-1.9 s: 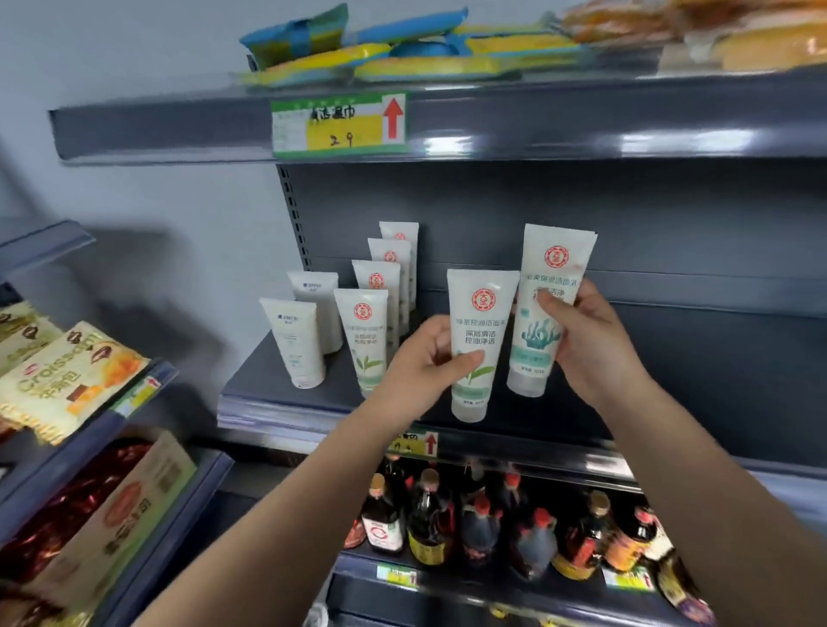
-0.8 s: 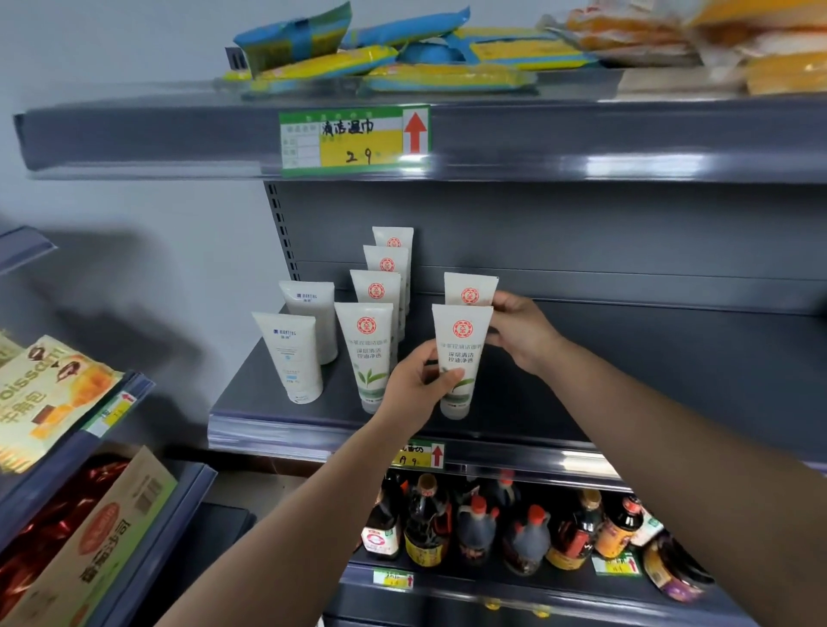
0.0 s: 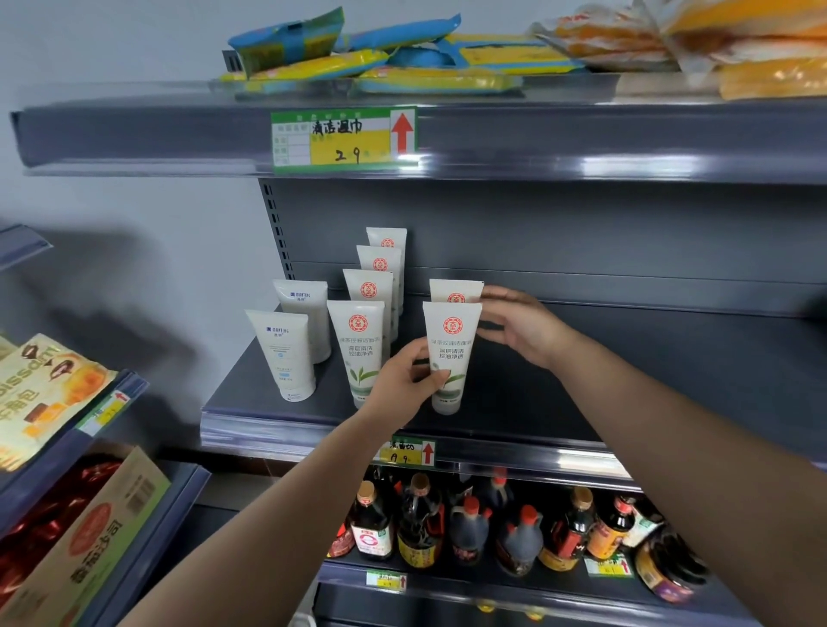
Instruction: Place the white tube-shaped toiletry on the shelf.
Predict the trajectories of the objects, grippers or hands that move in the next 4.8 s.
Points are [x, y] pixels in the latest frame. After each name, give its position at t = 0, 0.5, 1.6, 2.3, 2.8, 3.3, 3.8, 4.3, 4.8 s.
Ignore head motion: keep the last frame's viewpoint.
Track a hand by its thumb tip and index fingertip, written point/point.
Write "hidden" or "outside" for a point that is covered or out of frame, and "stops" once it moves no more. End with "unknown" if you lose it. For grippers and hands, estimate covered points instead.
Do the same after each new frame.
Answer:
white tube with red logo and green leaf: hidden hidden outside outside outside outside outside [32, 564] [136, 436]
white tube with red logo and green leaf: hidden hidden outside outside outside outside outside outside [1, 451]
left hand: [446, 373]/[445, 345] [385, 329]/[374, 292] outside outside outside outside outside outside [22, 446]/[6, 419]
right hand: [467, 305]/[458, 294] [466, 259]/[462, 262] outside outside outside outside outside [35, 526]/[2, 574] [76, 428]/[101, 405]

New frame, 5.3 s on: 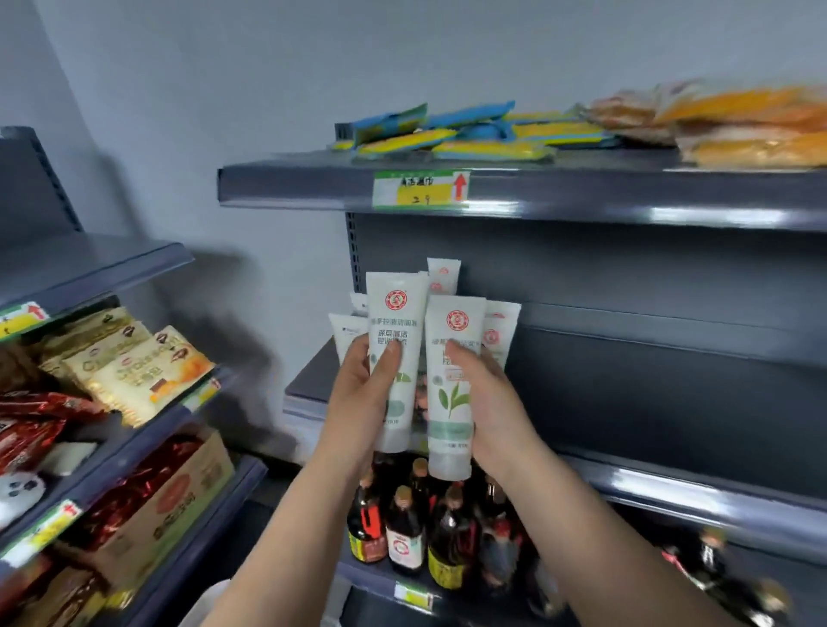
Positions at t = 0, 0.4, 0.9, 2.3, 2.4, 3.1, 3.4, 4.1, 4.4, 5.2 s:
white tube with red logo and green leaf: [452, 385] [584, 382] [583, 341] [488, 294] [486, 293] [494, 294] stops
white tube with red logo and green leaf: [394, 359] [512, 340] [461, 320] [443, 356] [441, 357] [443, 351] [473, 331] [581, 294] [529, 282] [494, 276]
left hand: [400, 341]/[406, 333] [519, 325]/[518, 313] [467, 306]/[471, 293] [450, 349]/[452, 330] [448, 350]/[449, 331] [451, 340]/[454, 323] [482, 321]/[485, 309] [478, 275]/[480, 260] [443, 286]/[444, 272] [425, 290]/[425, 279]
right hand: [440, 342]/[431, 331] [571, 338]/[566, 328] [578, 309]/[581, 305] [486, 296]/[485, 294] [486, 294]/[484, 292] [506, 285]/[502, 283] [518, 245]/[520, 253] [589, 254]/[595, 250] [531, 246]/[534, 248] [508, 273]/[499, 268]

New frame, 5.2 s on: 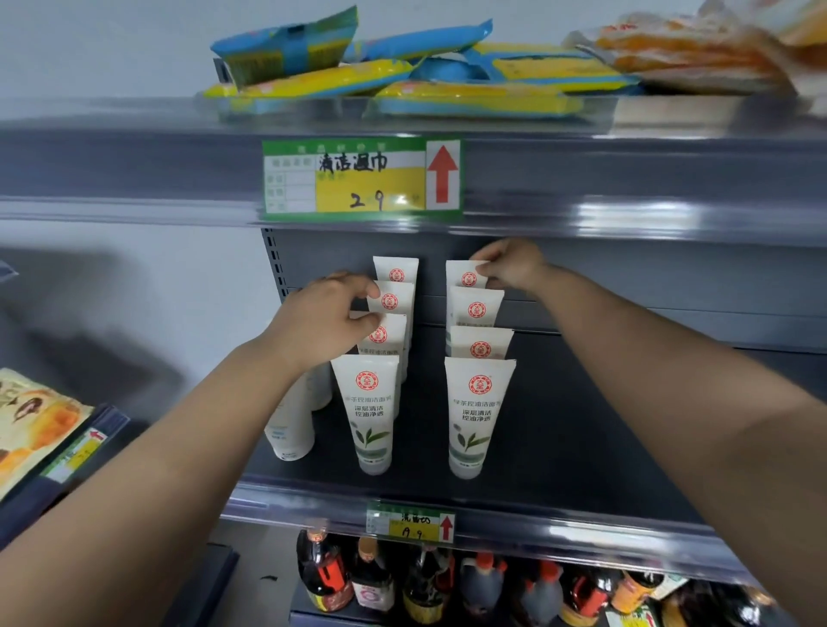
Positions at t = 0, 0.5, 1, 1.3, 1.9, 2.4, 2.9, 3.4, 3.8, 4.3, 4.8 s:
left hand: [380, 313]/[378, 295] [388, 319]/[389, 302] [345, 314]/[339, 278] [263, 376]/[241, 328] outside outside outside outside outside outside outside
right hand: [483, 270]/[470, 263] [494, 270]/[480, 265] [431, 262]/[425, 236] [332, 347]/[317, 300] outside outside outside outside outside outside outside

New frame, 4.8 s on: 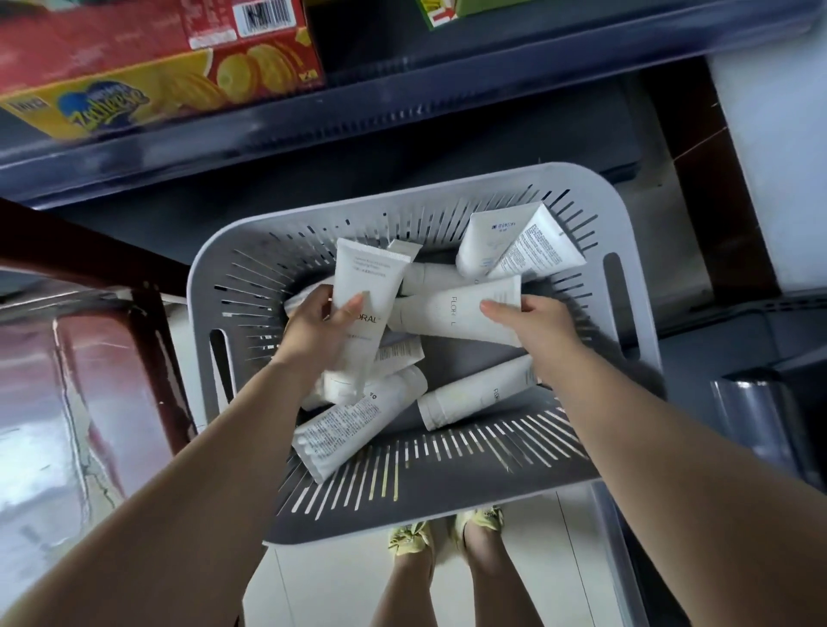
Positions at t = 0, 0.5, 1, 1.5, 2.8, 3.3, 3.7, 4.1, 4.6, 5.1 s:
white FLORAL tube: [360, 317] [373, 205] hidden hidden hidden hidden hidden hidden hidden hidden
white FLORAL tube: [459, 312] [546, 203] hidden hidden hidden hidden hidden hidden hidden hidden
left hand: [362, 289]/[354, 287] [383, 121]/[370, 147] unknown
right hand: [477, 308]/[483, 306] [584, 181]/[639, 216] unknown

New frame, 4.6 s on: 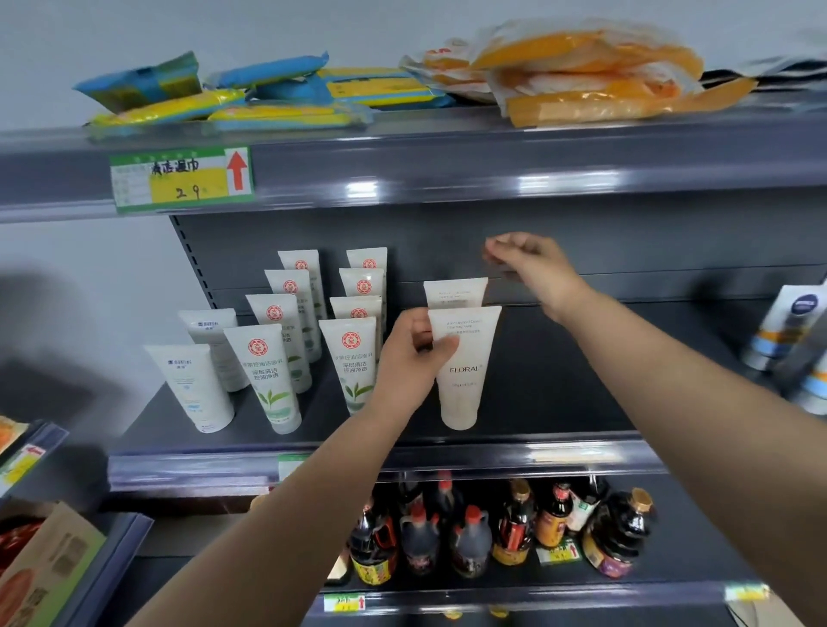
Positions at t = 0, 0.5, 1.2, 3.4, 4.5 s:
left hand: [454, 336]/[442, 314] [310, 351]/[305, 327] outside outside outside
right hand: [482, 244]/[482, 249] [355, 309]/[364, 315] outside outside outside

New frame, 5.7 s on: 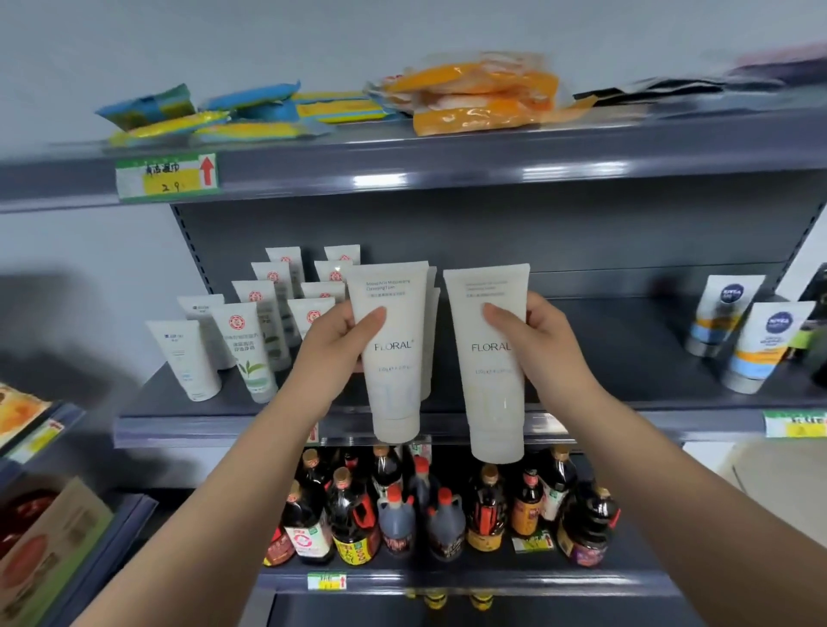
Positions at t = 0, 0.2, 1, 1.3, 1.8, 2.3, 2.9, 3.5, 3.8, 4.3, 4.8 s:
white FLORAL tube: [491, 361] [478, 324] [438, 264] [414, 251] [399, 255] stops
white FLORAL tube: [390, 349] [378, 331] [360, 312] [352, 307] [341, 312] [421, 308] [474, 263] [415, 241] [407, 243] [391, 240] [391, 240]
left hand: [379, 304]/[395, 305] [367, 290]/[382, 288] [345, 279]/[359, 273] [336, 274]/[350, 268] [325, 277]/[339, 271] [415, 270]/[427, 261] [399, 297]/[407, 281] [387, 298]/[395, 290] [384, 298]/[392, 292] [371, 292]/[377, 271] [223, 366]/[209, 338]
right hand: [485, 305]/[481, 297] [483, 278]/[480, 277] [441, 257]/[444, 244] [421, 266]/[419, 257] [427, 250]/[424, 245] [432, 252]/[424, 245] [482, 229]/[486, 227] [422, 239]/[422, 237] [416, 241]/[414, 240] [449, 228]/[440, 227] [267, 347]/[253, 319]

